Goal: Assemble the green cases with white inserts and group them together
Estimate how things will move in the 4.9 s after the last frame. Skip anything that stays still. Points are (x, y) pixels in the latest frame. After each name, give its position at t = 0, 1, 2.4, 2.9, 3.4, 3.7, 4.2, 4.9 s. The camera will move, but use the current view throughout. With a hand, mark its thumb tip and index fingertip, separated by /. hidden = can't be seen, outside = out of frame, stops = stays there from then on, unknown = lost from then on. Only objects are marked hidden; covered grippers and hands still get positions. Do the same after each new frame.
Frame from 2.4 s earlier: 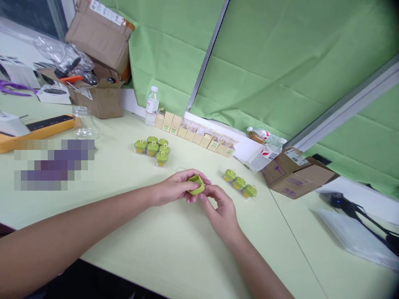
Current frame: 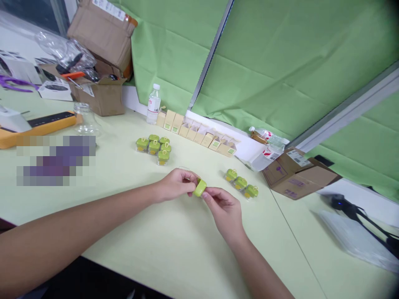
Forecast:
green square lid: (200, 189) (201, 196) (195, 200) stops
small yellow loop tab: hidden hidden (179, 195) (179, 195) (179, 195) (179, 195) (179, 190) (204, 198)
left hand: (195, 189)/(197, 190) (180, 189)/(177, 189) (163, 154)/(165, 144) unknown
right hand: (205, 193)/(203, 192) (196, 203)/(204, 199) (202, 198)/(199, 196) (202, 198)/(199, 193) (202, 199)/(198, 194) (201, 199)/(200, 189) (197, 203)/(197, 192) (201, 203)/(201, 195)

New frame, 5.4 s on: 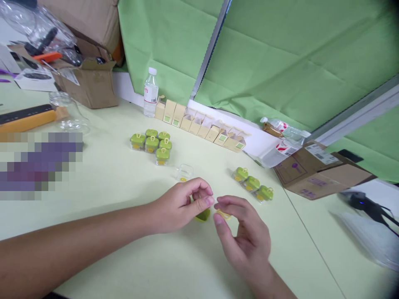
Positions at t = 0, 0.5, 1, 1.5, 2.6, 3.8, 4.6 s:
green square lid: (203, 213) (201, 205) (202, 205) (202, 211) (203, 213) (206, 222) (209, 224)
small yellow loop tab: (223, 213) (217, 202) (210, 203) hidden hidden (214, 217) (221, 219)
left hand: (213, 200)/(211, 200) (195, 215)/(210, 203) (199, 215)/(211, 202) (200, 220)/(213, 209) (200, 221)/(214, 210) (199, 226)/(219, 220) (203, 231)/(218, 220)
right hand: (219, 216)/(219, 211) (216, 206)/(215, 205) (215, 209)/(211, 208) (209, 213)/(204, 220) (212, 214)/(203, 217) (205, 217)/(208, 214) (207, 220)/(206, 214)

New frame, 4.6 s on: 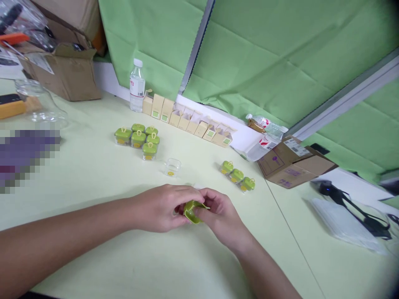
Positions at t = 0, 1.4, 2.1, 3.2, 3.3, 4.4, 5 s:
green square lid: (194, 212) (189, 209) (186, 218) (178, 184) (176, 181) (181, 188) (181, 192)
small yellow loop tab: (204, 207) (188, 207) (186, 215) (176, 182) (175, 179) hidden hidden
white rounded insert: (198, 187) (198, 187) (198, 187) (199, 188) (200, 188) (195, 192) (190, 194)
left hand: (188, 219)/(203, 208) (201, 236)/(210, 193) (201, 242)/(213, 207) (183, 189)/(189, 180) (181, 186)/(187, 178) (181, 192)/(190, 184) (180, 190)/(188, 186)
right hand: (192, 209)/(191, 203) (185, 213)/(184, 222) (187, 219)/(184, 233) (198, 195)/(199, 184) (199, 196)/(201, 184) (195, 196)/(201, 187) (189, 201)/(197, 191)

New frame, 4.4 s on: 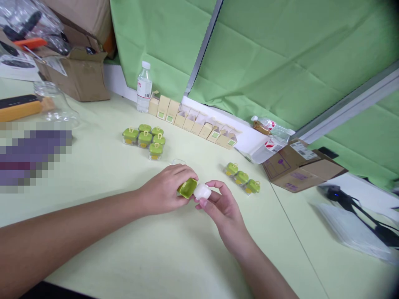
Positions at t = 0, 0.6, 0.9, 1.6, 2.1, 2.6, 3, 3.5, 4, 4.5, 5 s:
green square lid: (187, 189) (187, 192) (187, 195) (187, 198) (186, 200) (187, 201) (186, 204) (187, 195) (187, 198) stops
white rounded insert: (202, 193) (197, 195) (193, 196) (190, 198) (189, 201) (190, 203) (191, 205) (192, 195) (191, 200) stops
left hand: (187, 193)/(196, 185) (186, 190)/(194, 187) (190, 193)/(193, 188) (190, 202)/(192, 193) (191, 205)/(194, 193) (193, 205)/(196, 195) (200, 211)/(197, 200) (196, 200)/(199, 189) (194, 203)/(203, 193) (193, 203)/(201, 192) (195, 204)/(199, 196)
right hand: (202, 197)/(207, 188) (196, 202)/(203, 192) (191, 204)/(198, 193) (190, 208)/(192, 194) (190, 210)/(190, 194) (190, 209)/(191, 197) (189, 211)/(193, 202) (200, 201)/(206, 187) (195, 205)/(198, 191) (199, 206)/(204, 190) (194, 208)/(195, 195)

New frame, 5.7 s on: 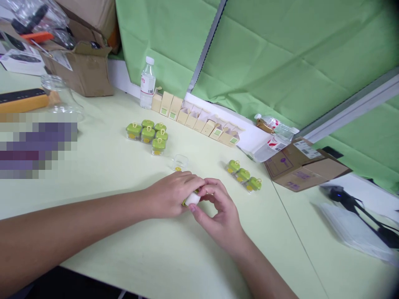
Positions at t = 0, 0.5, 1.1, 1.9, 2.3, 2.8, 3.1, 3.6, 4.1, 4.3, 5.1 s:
green square lid: (188, 199) (187, 199) (189, 194) (190, 195) (194, 195) (195, 199) (194, 201) (205, 196) (213, 191) (215, 190) (217, 182)
white rounded insert: (193, 199) (192, 200) (193, 194) (193, 197) (193, 200) (195, 203) (194, 201) (199, 197) (209, 192) (211, 192) (210, 182)
clear plastic case base: (180, 163) (180, 163) (180, 163) (180, 163) (180, 163) (180, 163) (180, 163) (180, 163) (180, 163) (180, 163) (191, 183)
left hand: (192, 202)/(201, 197) (190, 201)/(201, 198) (197, 198)/(204, 187) (194, 202)/(203, 190) (192, 204)/(203, 194) (204, 206)/(206, 197) (211, 225)/(211, 195) (208, 214)/(221, 184) (202, 193)/(210, 173) (201, 188)/(209, 174) (192, 194)/(199, 170)
right hand: (194, 206)/(197, 198) (193, 206)/(199, 200) (196, 203)/(195, 186) (196, 203)/(196, 193) (195, 207)/(199, 201) (204, 198)/(204, 183) (209, 189)/(191, 186) (209, 186)/(201, 185) (215, 183)/(207, 184) (218, 183)/(210, 184) (225, 177)/(219, 181)

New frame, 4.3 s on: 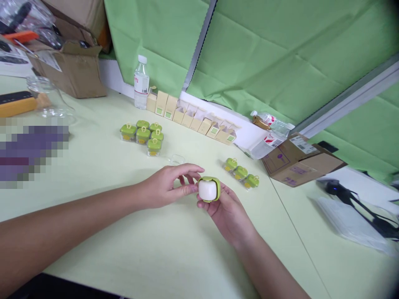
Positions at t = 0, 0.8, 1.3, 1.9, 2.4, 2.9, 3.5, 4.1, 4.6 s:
green square lid: (211, 189) (213, 181) (210, 183) (209, 184) (208, 186) stops
white rounded insert: (207, 191) (206, 181) (204, 183) (204, 184) (202, 187) (200, 188) stops
clear plastic case base: (176, 161) (187, 182) (188, 191) (189, 192) (187, 189) stops
left hand: (197, 187)/(205, 173) (188, 193)/(195, 169) (189, 205)/(199, 180) (190, 205)/(199, 175) (196, 191)/(202, 179) (193, 193)/(201, 179) (194, 194)/(201, 179) (196, 195)/(202, 179) (193, 192)/(201, 180)
right hand: (214, 182)/(206, 183) (221, 175)/(216, 180) (215, 176)/(211, 181) (214, 176)/(209, 183) (212, 177)/(207, 186) stops

